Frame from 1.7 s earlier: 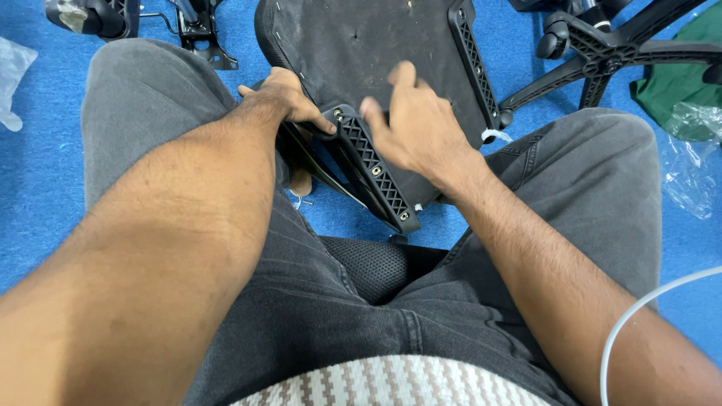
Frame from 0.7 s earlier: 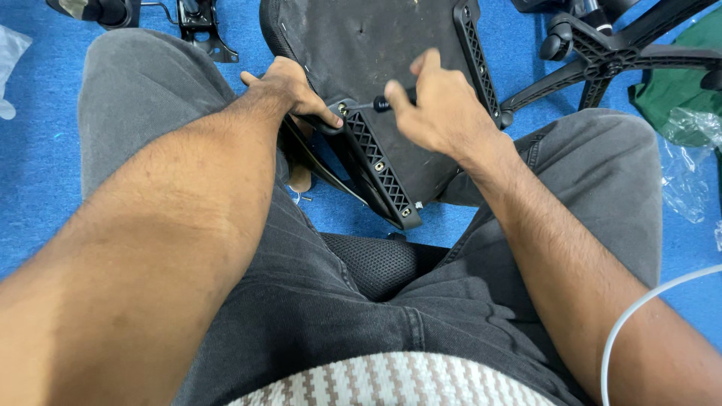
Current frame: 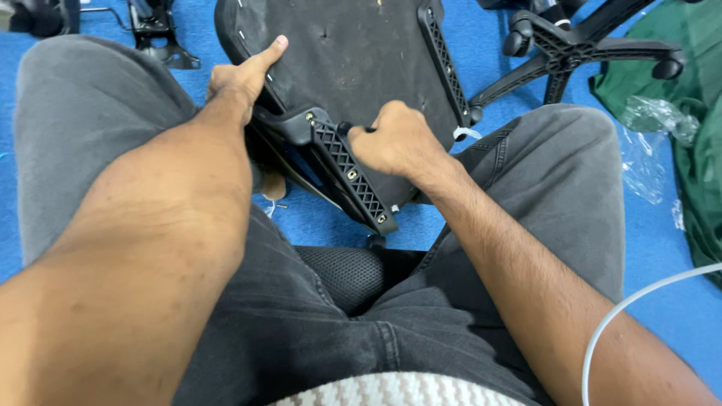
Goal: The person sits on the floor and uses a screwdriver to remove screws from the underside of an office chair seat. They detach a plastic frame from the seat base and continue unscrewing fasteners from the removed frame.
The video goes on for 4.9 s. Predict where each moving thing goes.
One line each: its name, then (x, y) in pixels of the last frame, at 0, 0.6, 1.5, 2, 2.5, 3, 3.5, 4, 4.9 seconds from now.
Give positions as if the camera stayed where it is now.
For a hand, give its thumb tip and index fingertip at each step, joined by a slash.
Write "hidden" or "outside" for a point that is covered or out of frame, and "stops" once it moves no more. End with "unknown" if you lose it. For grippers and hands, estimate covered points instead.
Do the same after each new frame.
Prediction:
black-handled screwdriver: (350, 130) (366, 157) (368, 157) (369, 158) (372, 152) (372, 142) (365, 137) (364, 140) (351, 145)
black chair seat: (344, 70) (366, 84) (363, 79) (361, 79) (368, 79) (366, 64) (366, 65) (363, 71) (365, 73)
black plastic armrest frame: (325, 169) (334, 181) (332, 182) (329, 180) (333, 182) (328, 177) stops
left hand: (285, 48)/(241, 80) (314, 64)/(260, 82) (311, 67)/(259, 83) (309, 66)/(258, 82) (312, 61)/(260, 81) (306, 53)/(257, 72) (311, 53)/(251, 70) (311, 55)/(250, 72) (305, 79)/(248, 72)
right hand: (358, 132)/(383, 143) (373, 145)/(376, 170) (374, 164)/(371, 158) (371, 169)/(376, 159) (377, 161)/(385, 147) (377, 149)/(395, 118) (363, 146)/(381, 110) (374, 149)/(377, 118) (359, 143)/(371, 137)

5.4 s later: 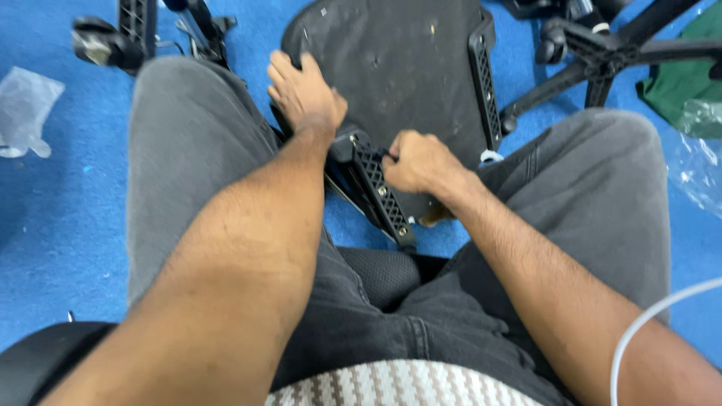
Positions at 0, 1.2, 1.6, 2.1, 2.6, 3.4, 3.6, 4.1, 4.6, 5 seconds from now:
black-handled screwdriver: (386, 155) (393, 167) (393, 157) (387, 174) (386, 164) (409, 152) (399, 149) (381, 151) (385, 148) (374, 154)
left hand: (329, 96)/(310, 62) (347, 167)/(342, 136) (343, 161)/(348, 135) (344, 153)/(346, 133) (346, 143)/(347, 132) (333, 163)/(339, 131) (339, 163)/(340, 133) (341, 156)/(342, 124) stops
right hand: (386, 162)/(394, 151) (402, 184)/(414, 177) (402, 157)/(413, 172) (387, 169)/(392, 191) (389, 174)/(394, 177) (413, 157)/(422, 173) (406, 145)/(414, 170) (390, 150)/(398, 157) (397, 146)/(400, 157) (380, 146)/(402, 149)

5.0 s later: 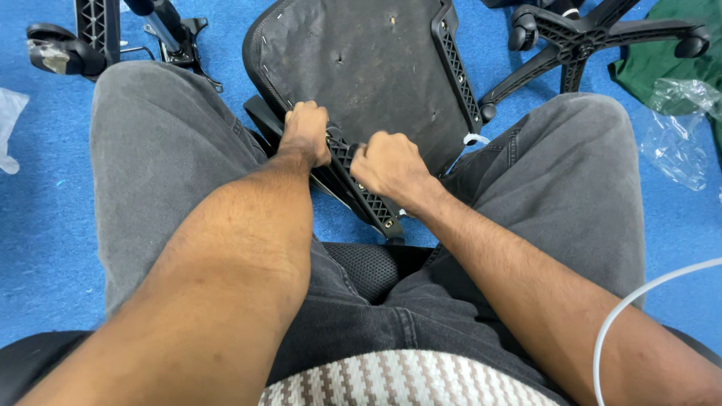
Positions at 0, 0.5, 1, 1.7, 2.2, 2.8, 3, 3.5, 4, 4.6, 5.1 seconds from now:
black-handled screwdriver: (355, 150) (369, 135) (367, 144) (366, 129) (364, 130) (360, 128) (357, 130) (368, 131) (398, 117) (405, 125) (399, 126)
left hand: (323, 152)/(322, 122) (300, 83)/(246, 93) (337, 124)/(256, 96) (334, 122)/(269, 103) (334, 122)/(268, 101) (334, 122)/(267, 102) (332, 122)/(268, 102) (315, 102)/(274, 100) (338, 143)/(330, 111) (327, 137)/(324, 114) (336, 122)/(246, 80)
right hand: (360, 141)/(383, 144) (381, 116)/(377, 130) (371, 147)/(379, 144) (364, 134)/(369, 121) (366, 137)/(377, 112) (348, 134)/(378, 107) (360, 123)/(380, 103) (368, 137)/(381, 114) (404, 115)/(415, 105) (409, 122)/(421, 116) (402, 125)/(413, 116)

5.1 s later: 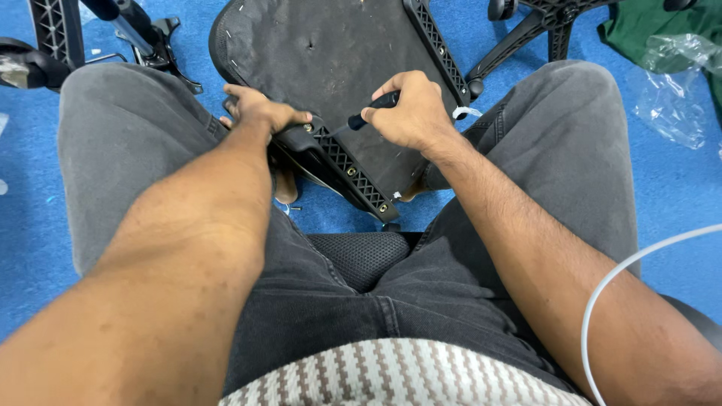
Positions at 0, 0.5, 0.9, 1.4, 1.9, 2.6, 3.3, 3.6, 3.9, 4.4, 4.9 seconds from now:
black-handled screwdriver: (365, 114) (361, 115) (355, 110) (355, 113) (354, 115) (348, 124) (341, 126) (351, 127) (350, 125) (377, 134) (391, 137)
black chair seat: (336, 65) (332, 71) (327, 73) (326, 73) (326, 74) (329, 71) (331, 72) (328, 70) (324, 70) (313, 77) (332, 73)
black plastic armrest frame: (327, 167) (331, 170) (331, 170) (331, 170) (331, 171) (332, 169) (333, 171) (331, 170) (329, 173) (333, 180) (338, 171)
left hand: (310, 116)/(215, 84) (313, 117)/(232, 86) (313, 115)/(232, 86) (314, 115)/(234, 86) (315, 115)/(234, 88) (314, 113)/(235, 92) (315, 112)/(234, 91) (313, 115)/(230, 92) (311, 117)/(229, 94) (338, 146)/(306, 124) (332, 156)/(309, 145)
right hand: (367, 112)/(379, 103) (361, 116)/(372, 102) (357, 109)/(368, 98) (357, 114)/(366, 102) (355, 112)/(366, 104) (359, 110)/(376, 117) (341, 114)/(375, 113) (342, 133)/(379, 102) (353, 135)/(377, 106) (382, 124)/(403, 113) (395, 128)/(415, 127)

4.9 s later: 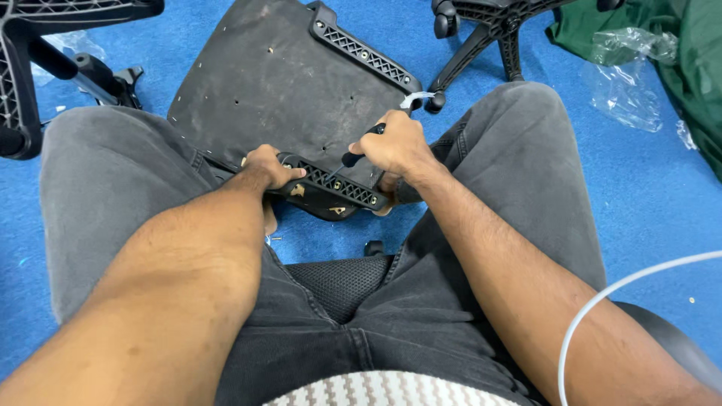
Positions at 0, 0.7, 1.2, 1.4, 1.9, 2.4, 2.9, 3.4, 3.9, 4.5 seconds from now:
black-handled screwdriver: (354, 156) (347, 160) (326, 168) (325, 169) (351, 189) (339, 201) (340, 171) (327, 181) (350, 141) (411, 180)
black chair seat: (288, 99) (297, 122) stops
black plastic armrest frame: (310, 189) (299, 204) (299, 216) (296, 217) (290, 208) (288, 205) (315, 239) (302, 245) (292, 196) (288, 105)
small metal screw: (269, 155) (269, 155) (269, 155) (269, 155) (269, 155) (296, 183) (291, 160) hidden hidden hidden
left hand: (303, 175)/(279, 165) (296, 187)/(277, 178) (295, 193)/(274, 194) (300, 191)/(280, 190) (300, 179)/(280, 190) (303, 169)/(291, 184) (322, 243)/(301, 255) (308, 255)/(296, 261) (306, 147)/(295, 187) (363, 178)/(345, 165)
right hand: (356, 148)/(378, 144) (348, 152)/(367, 151) (324, 155)/(343, 163) (321, 157)/(338, 155) (332, 163)/(334, 165) (310, 185)/(316, 187) (303, 160)/(313, 161) (290, 162)/(301, 170) (304, 103)/(318, 115) (377, 117)/(386, 131)

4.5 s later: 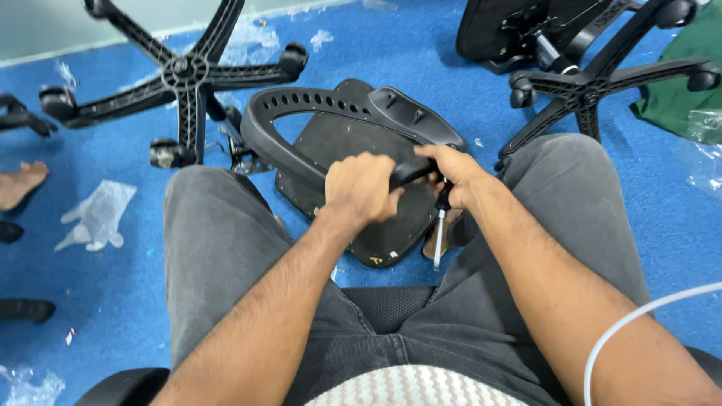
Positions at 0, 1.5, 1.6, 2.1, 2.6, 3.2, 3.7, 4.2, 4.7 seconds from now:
black-handled screwdriver: (443, 203) (447, 145) (433, 157) (409, 169) (386, 175) (379, 141) (381, 140) (458, 76) (438, 218)
black plastic armrest frame: (344, 135) (351, 170) (350, 172) (351, 170) (359, 167) (362, 179) (359, 192) (347, 157) (362, 204)
left hand: (396, 193)/(382, 182) (327, 154)/(312, 156) (330, 156)/(314, 158) (343, 167)/(326, 163) (352, 147)/(334, 152) (349, 129)/(335, 146) (361, 140)/(336, 143) (284, 80)/(295, 94) (326, 207)/(327, 204)
right hand: (416, 148)/(423, 160) (416, 134)/(418, 143) (406, 154)/(410, 162) (387, 161)/(404, 178) (391, 165)/(392, 170) (390, 129)/(390, 146) (391, 124)/(392, 143) (486, 52)/(478, 75) (459, 208)/(451, 221)

